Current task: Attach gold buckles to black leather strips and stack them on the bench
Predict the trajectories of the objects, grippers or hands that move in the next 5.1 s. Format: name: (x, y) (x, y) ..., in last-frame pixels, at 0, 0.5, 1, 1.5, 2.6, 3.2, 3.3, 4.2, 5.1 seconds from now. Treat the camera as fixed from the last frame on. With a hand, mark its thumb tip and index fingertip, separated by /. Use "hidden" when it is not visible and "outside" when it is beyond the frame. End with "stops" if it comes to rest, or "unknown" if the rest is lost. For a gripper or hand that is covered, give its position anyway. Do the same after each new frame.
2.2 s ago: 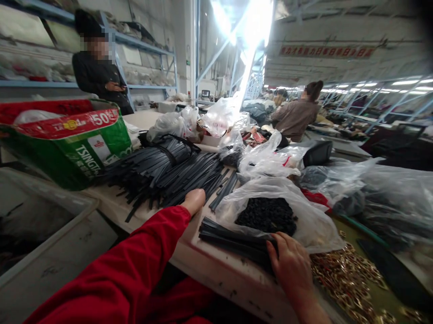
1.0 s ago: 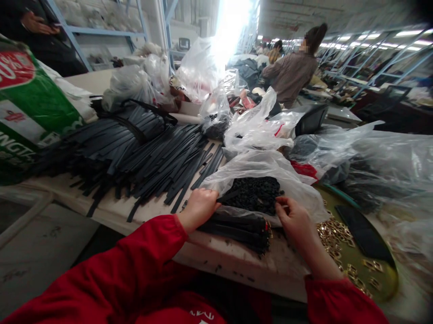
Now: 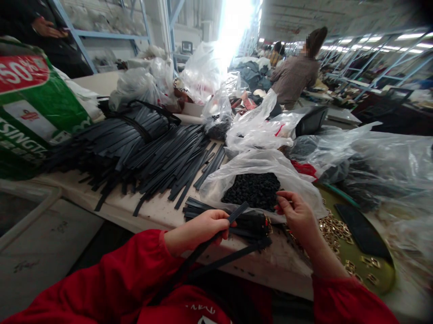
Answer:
black leather strip: (203, 247) (224, 226) (224, 229) (225, 237) (232, 231) (234, 229) (231, 229) (224, 233) (237, 241)
small black keeper loop: (277, 197) (259, 216) (255, 223) (253, 238) hidden hidden hidden hidden hidden
gold buckle: hidden hidden hidden hidden (298, 229) (279, 231) (265, 234) (243, 233) (242, 239)
left hand: (229, 226)/(235, 227) (237, 223)/(237, 232) (234, 229)/(236, 237) (235, 236)/(230, 246) (239, 233)/(233, 243) (242, 231)/(239, 242) (245, 232)/(242, 240) (243, 232)/(235, 237) (247, 241)/(240, 246)
right hand: (276, 199)/(273, 195) (262, 218)/(259, 209) (259, 224)/(253, 216) (255, 235)/(250, 232) (298, 229)/(296, 229) (285, 232)/(280, 235) (268, 235)/(264, 237) (243, 237)/(244, 242) (243, 242)/(244, 237)

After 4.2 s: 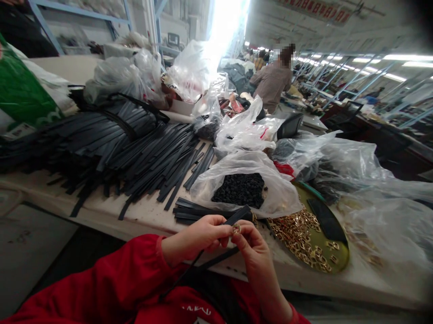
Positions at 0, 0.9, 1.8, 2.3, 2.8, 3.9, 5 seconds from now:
black leather strip: (218, 231) (230, 238) (226, 235) (227, 236) (230, 233) (223, 210) (220, 204)
gold buckle: (236, 230) (235, 236) (231, 235) (231, 237) (227, 231) (224, 207) (222, 201)
left hand: (236, 229)/(229, 235) (239, 237)/(232, 242) (231, 234)/(224, 240) (230, 237)/(226, 243) (233, 237)/(223, 242) (228, 209)/(227, 213) (226, 203)/(224, 207)
right hand: (236, 234)/(237, 238) (235, 239)/(236, 233) (231, 239)/(232, 235) (232, 238)/(234, 235) (235, 238)/(234, 238) (243, 196)/(242, 195) (245, 200)/(238, 205)

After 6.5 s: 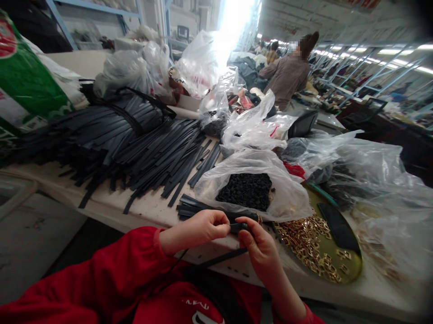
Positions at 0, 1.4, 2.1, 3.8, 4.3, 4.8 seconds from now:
black leather strip: (229, 228) (226, 231) (232, 238) hidden hidden (240, 264)
small black keeper loop: (242, 227) (232, 237) (235, 238) hidden hidden hidden
left hand: (229, 228)/(227, 233) (233, 232)/(227, 226) (233, 244)/(239, 232) unknown
right hand: (242, 231)/(236, 222) (234, 239)/(235, 236) (242, 235)/(241, 235) unknown

